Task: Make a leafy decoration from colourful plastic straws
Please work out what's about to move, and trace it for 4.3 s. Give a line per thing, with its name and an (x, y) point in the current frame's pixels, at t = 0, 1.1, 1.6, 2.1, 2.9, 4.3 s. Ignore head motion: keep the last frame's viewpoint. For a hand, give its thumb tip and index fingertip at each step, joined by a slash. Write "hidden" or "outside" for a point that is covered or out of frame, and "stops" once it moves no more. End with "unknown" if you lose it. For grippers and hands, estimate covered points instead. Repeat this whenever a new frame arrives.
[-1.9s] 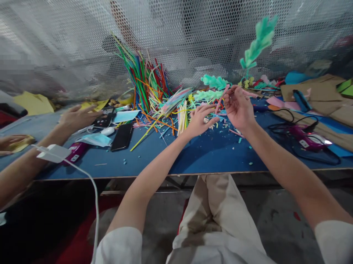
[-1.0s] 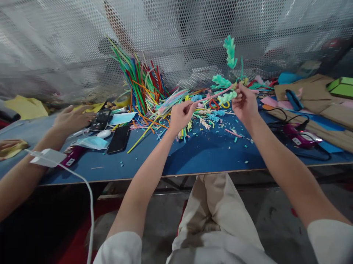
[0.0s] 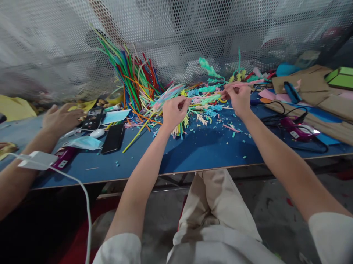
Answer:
green leafy decoration with pink stems: (215, 89) (204, 99) (201, 105) (200, 107) (197, 109) (197, 108)
left hand: (194, 100)/(190, 106) (192, 97)/(193, 100) (198, 106)/(198, 106) (198, 109)/(199, 112) (198, 110)/(195, 116) (199, 113)/(200, 113)
right hand: (224, 84)/(226, 88) (212, 94)/(213, 100) (206, 100)/(207, 104) (203, 103)/(204, 108) (201, 111)/(197, 110) (201, 111)/(199, 111)

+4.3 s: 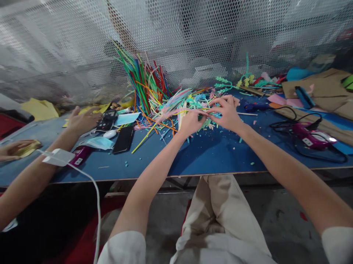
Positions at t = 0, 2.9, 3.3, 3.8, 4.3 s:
right hand: (208, 115)/(206, 114) (208, 111)/(210, 107) (209, 108)/(213, 106) (207, 112)/(208, 114) (207, 110)/(211, 114)

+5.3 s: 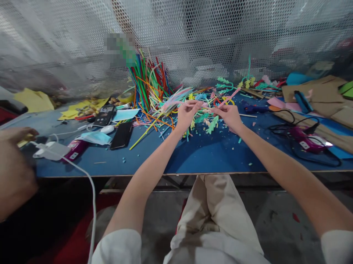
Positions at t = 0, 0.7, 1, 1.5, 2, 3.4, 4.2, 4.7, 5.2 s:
left hand: (201, 103)/(201, 105) (201, 106)/(202, 107) (201, 105)/(199, 108) (195, 105)/(200, 111) (207, 113)/(207, 115) (201, 102)/(202, 104) (208, 108)/(210, 106) (209, 107)/(209, 110) (206, 105)/(206, 108)

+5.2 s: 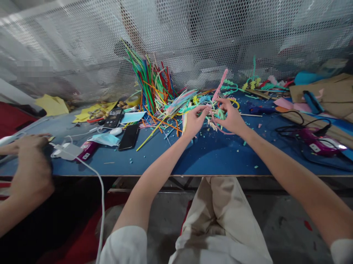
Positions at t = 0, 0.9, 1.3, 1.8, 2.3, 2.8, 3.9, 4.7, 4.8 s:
green leafy decoration with pink stems: (212, 107) (210, 110) (214, 106) (212, 106) (213, 108) (209, 112) (205, 103) (199, 109) (198, 109)
left hand: (210, 108)/(211, 110) (211, 112)/(211, 112) (213, 111)/(214, 111) (212, 112)/(212, 112) (213, 114)/(213, 113) (221, 120)/(221, 120) (205, 104)/(206, 105) (194, 99)/(194, 104) (195, 100)/(195, 104)
right hand: (211, 119)/(214, 102) (215, 110)/(210, 112) (209, 89)/(210, 94) (208, 97)/(215, 96) (211, 103)/(210, 103) (188, 103)/(197, 99) (225, 96)/(229, 100) (214, 118)/(214, 121) (213, 122)/(211, 125)

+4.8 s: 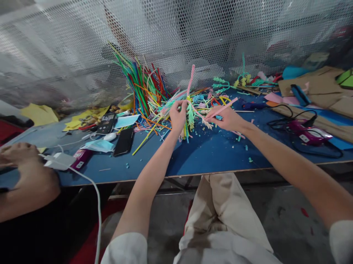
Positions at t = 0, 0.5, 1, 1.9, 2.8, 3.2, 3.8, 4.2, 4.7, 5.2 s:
green leafy decoration with pink stems: (191, 109) (191, 106) (186, 100) (193, 99) (202, 104) (201, 105) (199, 103) (201, 104) (193, 102) (200, 106)
left hand: (187, 100)/(188, 104) (185, 100)/(188, 101) (176, 95)/(179, 96) (192, 102)/(191, 100) (200, 107)/(200, 108) (201, 107)/(201, 106) (199, 105)/(199, 103) (201, 105)/(203, 106) (189, 98)/(192, 100) (201, 106)/(200, 106)
right hand: (206, 121)/(205, 123) (215, 115)/(215, 116) (215, 113)/(216, 114) (192, 99)/(191, 96) (204, 97)/(206, 101) (202, 101)/(203, 104) (202, 102)/(198, 105) (203, 102)/(203, 99) (200, 109)/(203, 88) (199, 108)/(198, 106)

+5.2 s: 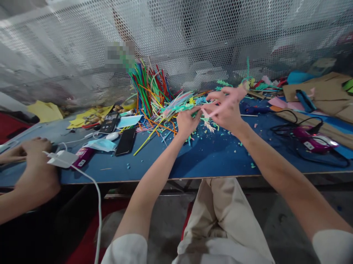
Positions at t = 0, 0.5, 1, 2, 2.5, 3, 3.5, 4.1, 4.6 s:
green leafy decoration with pink stems: (203, 109) (204, 109) (201, 109) (201, 109) (200, 107) (195, 105) (200, 106) (203, 101) (205, 102)
left hand: (205, 109)/(204, 109) (209, 115)/(209, 114) (207, 113)/(207, 113) (204, 106)/(201, 114) (202, 105)/(200, 107) (189, 99)/(188, 103) (192, 102)/(190, 105) (190, 99)/(190, 102) (204, 111)/(201, 112)
right hand: (202, 112)/(202, 109) (206, 106)/(206, 104) (206, 109)/(202, 108) (206, 110)/(206, 112) (205, 110)/(206, 112) (205, 109)/(206, 110) (205, 106)/(206, 109) (211, 97)/(210, 100) (210, 99)/(211, 106)

